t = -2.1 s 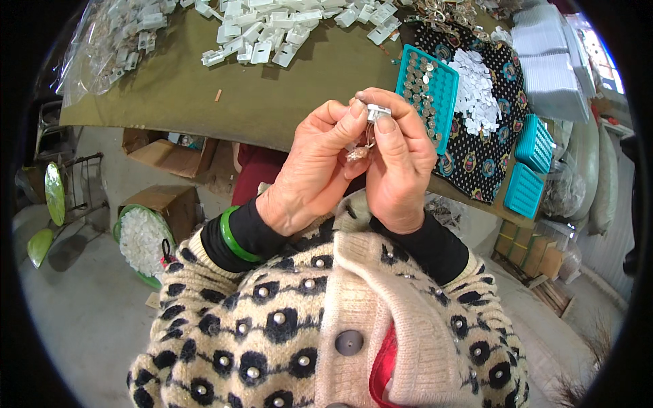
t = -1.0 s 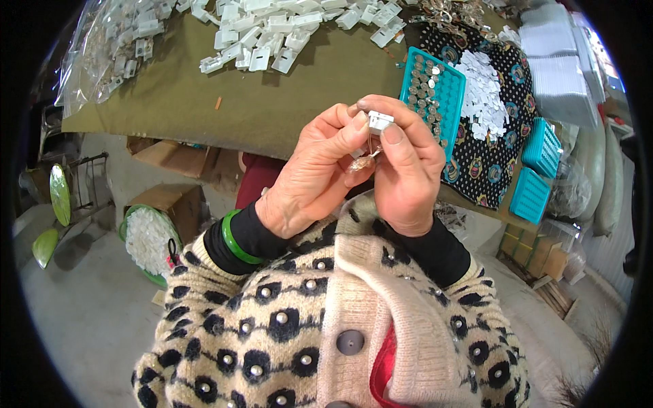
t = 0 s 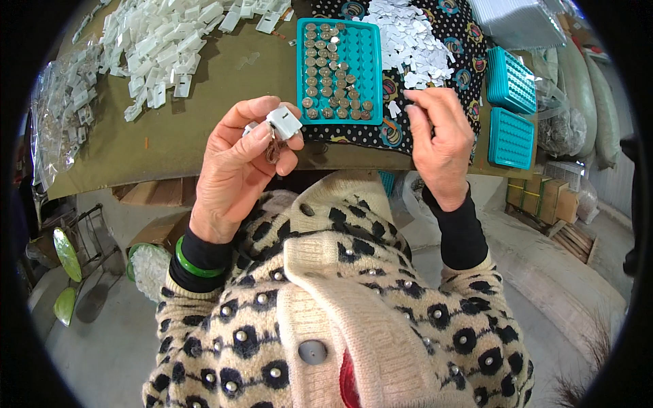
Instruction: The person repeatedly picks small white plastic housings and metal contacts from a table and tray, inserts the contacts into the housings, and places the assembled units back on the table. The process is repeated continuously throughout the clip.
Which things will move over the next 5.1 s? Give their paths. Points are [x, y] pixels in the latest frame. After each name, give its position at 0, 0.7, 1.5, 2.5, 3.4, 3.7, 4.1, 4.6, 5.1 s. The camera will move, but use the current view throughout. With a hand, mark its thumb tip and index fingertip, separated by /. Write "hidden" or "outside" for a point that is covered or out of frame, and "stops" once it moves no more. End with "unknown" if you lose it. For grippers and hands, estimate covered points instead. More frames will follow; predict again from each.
white plastic housing with wire: [284, 122] [289, 122] [285, 135] [300, 147] [30, 161] hidden hidden hidden hidden
small white plastic tab: [394, 109] [390, 112] [297, 126] hidden hidden hidden hidden hidden hidden
small circuit board with metal contacts and wire: hidden hidden hidden hidden hidden hidden hidden outside [311, 81]
left hand: [262, 126]/[272, 103] [268, 121]/[283, 97] [265, 129]/[279, 110] [291, 137]/[294, 129] [37, 144]/[36, 132] unknown
right hand: [413, 108]/[412, 96] [397, 111]/[397, 106] [299, 125]/[307, 117] [321, 135]/[321, 133] [340, 1]/[343, 3] outside outside outside [326, 84]/[317, 61]

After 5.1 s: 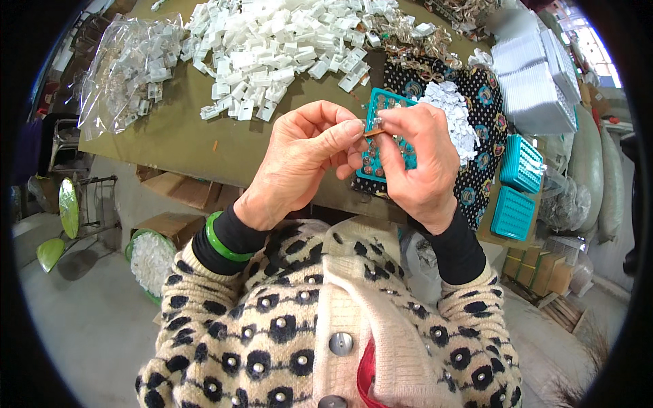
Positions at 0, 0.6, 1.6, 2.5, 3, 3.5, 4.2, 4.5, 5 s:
small circuit board with metal contacts and wire: [373, 130] [383, 144] [327, 163] [277, 94] [350, 127] [360, 143] [344, 151] [343, 152] [330, 145]
white hinged plastic housing: hidden hidden hidden [229, 109] [330, 130] [347, 133] [335, 129] [333, 138] [323, 137]
left hand: [352, 116]/[356, 127] [369, 134]/[372, 144] [293, 150]/[299, 149] [224, 119]/[228, 99] [320, 144]/[328, 120] [339, 154]/[343, 125] [336, 153]/[331, 133] [333, 150]/[328, 137] [321, 147]/[326, 138]
right hand: [382, 136]/[384, 117] [385, 154]/[392, 143] [340, 168]/[340, 161] [285, 96]/[282, 93] [357, 138]/[360, 132] [369, 150]/[373, 144] [350, 158]/[353, 154] [353, 163]/[357, 160] [346, 157]/[352, 156]

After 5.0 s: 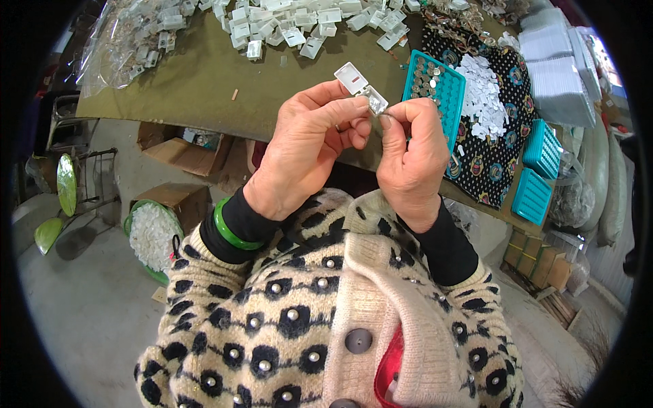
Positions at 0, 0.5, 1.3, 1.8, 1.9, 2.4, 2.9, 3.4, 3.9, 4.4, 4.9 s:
small circuit board with metal contacts and wire: [368, 100] [376, 101] [373, 109] [383, 104] [383, 105] hidden hidden hidden [396, 101] stops
white hinged plastic housing: [362, 90] [375, 90] [378, 105] [393, 95] [392, 97] [396, 96] [404, 102] [391, 95] [405, 91] [404, 92] [400, 96]
silver button cell battery: hidden hidden hidden hidden hidden [387, 107] [394, 113] [399, 110] [404, 107] [400, 109] [405, 114]
left hand: [361, 100]/[364, 92] [374, 103]/[374, 72] [377, 120]/[381, 106] [386, 110]/[391, 92] [387, 112]/[393, 91] [388, 115]/[388, 96] [401, 121]/[398, 105] [395, 104]/[387, 100] [389, 98]/[401, 84] [386, 101]/[394, 87] [387, 105]/[393, 90]
right hand: [384, 116]/[392, 114] [398, 128]/[404, 116] [446, 80]/[448, 74] [438, 72]/[439, 72] [436, 72]/[440, 73] [405, 111]/[403, 102] [410, 123]/[411, 115] [437, 89]/[436, 80] [443, 99]/[441, 89] [418, 100]/[422, 89] [401, 109]/[412, 97]

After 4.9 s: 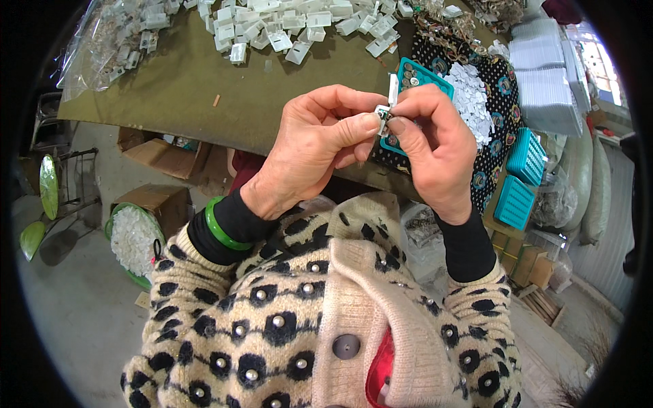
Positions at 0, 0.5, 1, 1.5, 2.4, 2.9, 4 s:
small circuit board with metal contacts and wire: [382, 115] [391, 123] [397, 129] hidden hidden hidden hidden
white hinged plastic housing: [388, 108] [400, 114] [406, 128] [394, 128] [374, 121] [371, 125] [383, 139]
silver button cell battery: [392, 126] [397, 132] [402, 139] hidden hidden hidden hidden
small white plastic tab: hidden hidden hidden hidden hidden [448, 162] [394, 138]
left hand: [375, 117]/[381, 101] [388, 126]/[389, 112] [391, 127]/[398, 117] [377, 120]/[385, 111] [370, 128]/[374, 103] [361, 122]/[376, 102] [369, 136]/[381, 116]
right hand: [389, 122]/[400, 109] [404, 115]/[405, 78] [418, 116]/[422, 103] [385, 137]/[395, 113] [443, 160]/[447, 151] [452, 163]/[455, 160] [397, 136]/[404, 135]

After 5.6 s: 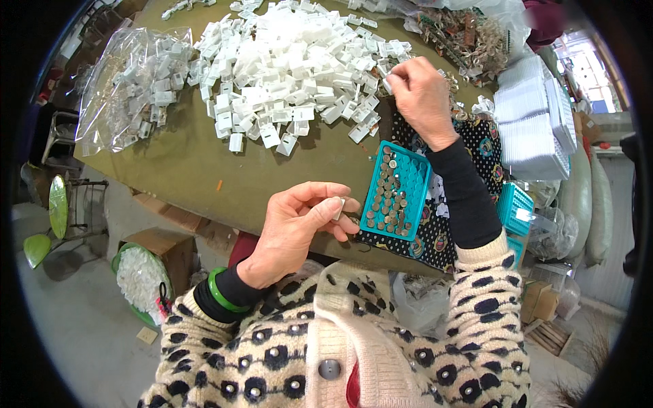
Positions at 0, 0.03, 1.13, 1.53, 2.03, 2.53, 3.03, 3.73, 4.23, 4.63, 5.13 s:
white hinged plastic housing: [338, 208] [339, 211] [309, 174] [303, 180] [307, 197] [312, 216] [312, 219] [228, 115] [283, 159] [309, 183] [314, 182]
small circuit board with metal contacts and wire: hidden hidden [352, 164] [343, 169] [337, 175] [337, 188] [330, 194] [344, 165] [322, 155] [323, 169] [348, 177]
white hinged plastic housing: hidden hidden hidden hidden hidden hidden hidden [247, 105] [315, 157] [326, 160] [340, 165]
left hand: [336, 199]/[346, 190] [337, 199]/[346, 190] [341, 165]/[345, 163] [332, 176]/[332, 166] [322, 173]/[324, 172] [320, 181]/[330, 190] [316, 177]/[324, 196] [249, 108]/[249, 102] [299, 149]/[307, 129] [325, 182]/[328, 139] [327, 179]/[338, 154]
right hand: [390, 73]/[394, 71] [397, 71]/[399, 70] [358, 174]/[360, 153] [351, 166]/[349, 159] [342, 172]/[343, 162] [351, 192]/[351, 187] [344, 190]/[341, 186] [352, 170]/[349, 163] [333, 163]/[333, 152] [336, 172]/[335, 166] [360, 183]/[362, 177]

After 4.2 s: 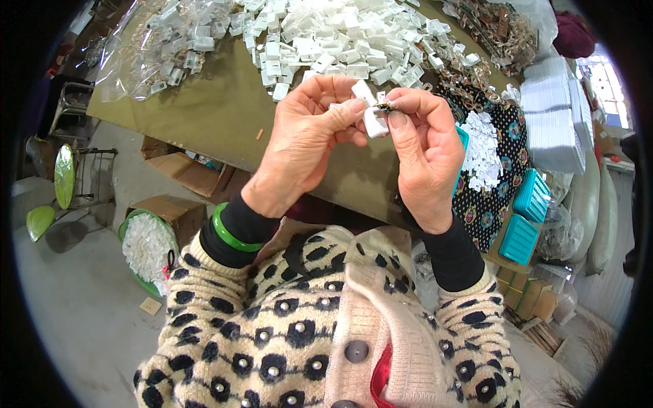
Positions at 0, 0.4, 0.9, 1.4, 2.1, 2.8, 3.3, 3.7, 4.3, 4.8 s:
white hinged plastic housing: [336, 108] [362, 135] [367, 134] [372, 133] [358, 135] [352, 157] [359, 153] [364, 151] [371, 148] [371, 148]
small circuit board with metal contacts and wire: [384, 105] [381, 120] [403, 131] [414, 138] [395, 141] [375, 133] [384, 132] [379, 145] [385, 149] [387, 149]
white hinged plastic housing: [369, 109] [383, 113] [393, 121] [395, 120] [385, 119] [372, 123] [382, 116] [383, 137] [389, 142] [394, 139]
left hand: [357, 99]/[362, 83] [381, 133]/[382, 95] [381, 132]/[390, 111] [389, 141]/[390, 114] [383, 135]/[379, 124] [370, 131]/[372, 127] [381, 133]/[383, 106] [383, 147]/[386, 135] [386, 158]/[392, 143] [390, 154]/[394, 136]
right hand: [394, 114]/[395, 103] [392, 124]/[395, 117] [413, 139]/[415, 134] [423, 144]/[423, 139] [405, 151]/[411, 149] [390, 150]/[393, 154] [419, 156]/[414, 146] [434, 120]/[438, 121] [437, 126]/[438, 121] [449, 136]/[445, 125]

